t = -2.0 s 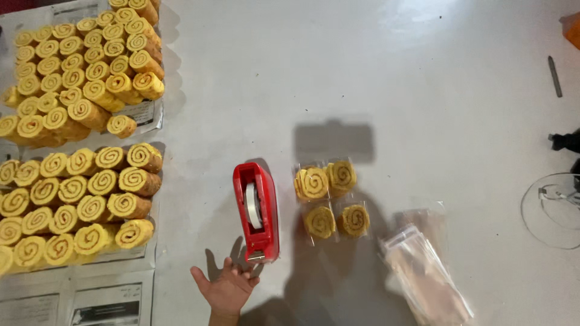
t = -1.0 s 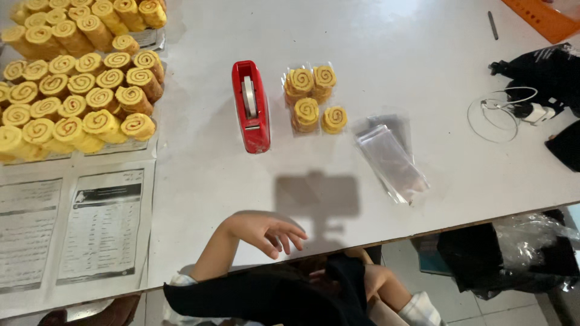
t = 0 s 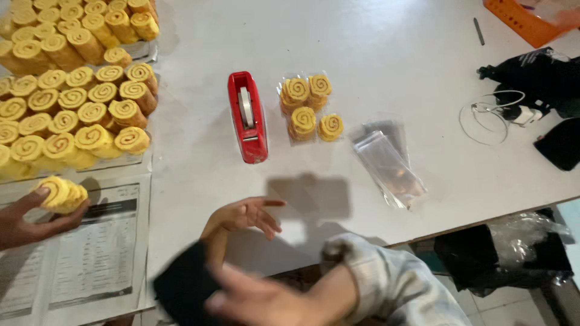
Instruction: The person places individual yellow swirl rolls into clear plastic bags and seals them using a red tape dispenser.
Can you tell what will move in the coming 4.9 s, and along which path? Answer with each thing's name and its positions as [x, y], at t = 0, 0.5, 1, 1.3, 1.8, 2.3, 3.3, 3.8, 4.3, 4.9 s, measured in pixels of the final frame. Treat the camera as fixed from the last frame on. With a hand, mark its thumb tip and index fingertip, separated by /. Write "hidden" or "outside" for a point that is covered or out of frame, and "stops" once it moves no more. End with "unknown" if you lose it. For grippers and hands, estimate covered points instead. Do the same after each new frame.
clear plastic wrapper: [389, 168] [389, 168] [389, 168] [392, 165] [389, 170] [312, 209] [311, 192] [306, 195] stops
left hand: [245, 215]/[284, 207] [245, 202]/[285, 194] [236, 195]/[274, 183] [248, 185]/[256, 172] [252, 186]/[258, 174] [289, 193]/[300, 185] [279, 188]/[278, 180] [279, 191]/[275, 177] [283, 193]/[276, 182] [282, 189]/[287, 185]

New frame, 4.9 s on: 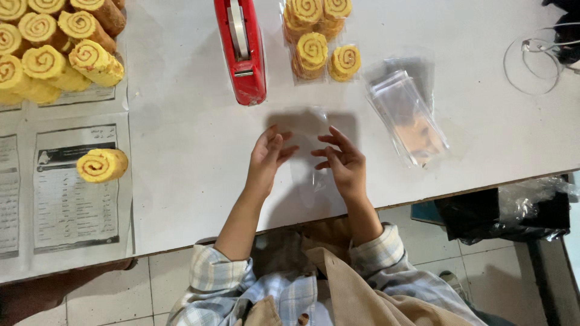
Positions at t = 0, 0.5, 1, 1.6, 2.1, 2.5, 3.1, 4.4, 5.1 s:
clear plastic wrapper: [305, 145] [257, 139] [200, 128] [218, 128] [218, 114] [224, 120] [270, 141] [233, 126] [237, 138]
left hand: [279, 134]/[286, 130] [224, 128]/[243, 109] [148, 120]/[175, 96] [168, 114]/[199, 95] [177, 110]/[209, 92] [186, 112]/[216, 95] [254, 130]/[271, 115] [222, 110]/[253, 105] [232, 110]/[259, 105]
right hand: [329, 149]/[331, 129] [328, 142]/[325, 125] [281, 208]/[267, 185] [275, 197]/[271, 175] [285, 182]/[292, 146] [269, 235]/[267, 213] [288, 173]/[286, 159] [96, 187]/[62, 144] [111, 184]/[85, 140]

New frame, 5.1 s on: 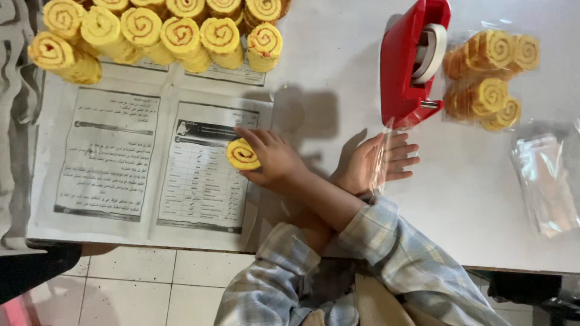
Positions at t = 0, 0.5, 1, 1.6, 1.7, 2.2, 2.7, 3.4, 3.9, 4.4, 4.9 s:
clear plastic wrapper: [382, 163] [382, 160] [377, 163] [376, 154] [376, 154] [373, 154] [388, 188] [425, 199] [438, 196] [457, 184] [448, 180]
yellow swirl roll slice: [244, 154] [243, 156] [243, 155] [244, 154] [244, 155] [265, 131] [436, 170] [453, 195] [466, 196] [457, 181] [462, 178]
left hand: [384, 133]/[410, 135] [381, 131]/[406, 132] [373, 130]/[401, 131] [364, 127]/[388, 131] [364, 126]/[388, 132] [360, 124]/[390, 124] [381, 143]/[405, 142] [403, 149]/[442, 159] [415, 149]/[456, 163] [434, 150]/[457, 151] [421, 140]/[454, 146]
right hand: [243, 175]/[236, 126] [243, 173]/[232, 127] [242, 171]/[233, 131] [240, 162]/[236, 141] [239, 161]/[235, 142] [264, 117]/[259, 115] [424, 176]/[420, 140] [456, 202]/[450, 172] [462, 201]/[465, 173] [486, 169]/[489, 163] [446, 203]/[463, 161]

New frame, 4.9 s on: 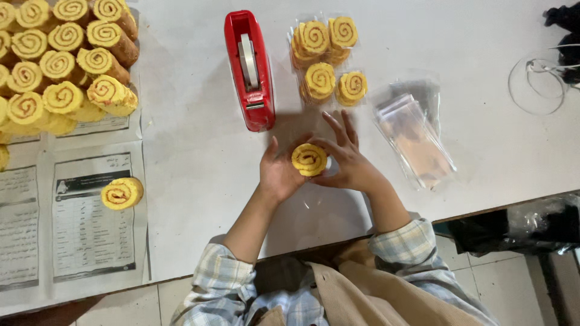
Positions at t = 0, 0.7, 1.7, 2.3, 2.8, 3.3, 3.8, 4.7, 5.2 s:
clear plastic wrapper: [313, 163] [309, 167] [303, 158] [306, 155] [307, 156] [314, 162] [300, 165] stops
yellow swirl roll slice: [309, 159] [306, 161] [298, 159] [303, 161] [303, 162] [313, 171] [303, 165] [299, 165] [298, 163]
left hand: [272, 135]/[310, 131] [271, 133]/[306, 129] [264, 133]/[299, 126] [302, 164]/[302, 128] [302, 165]/[304, 130] [315, 170]/[321, 144] [299, 162]/[305, 136] [275, 147]/[301, 134] [298, 161]/[299, 132]
right hand: [310, 185]/[311, 143] [312, 198]/[310, 143] [318, 168]/[317, 165] [317, 158]/[324, 156] [319, 155]/[324, 153] [323, 144]/[323, 139] [313, 169]/[310, 168] [305, 181]/[307, 170] [305, 182]/[306, 161]

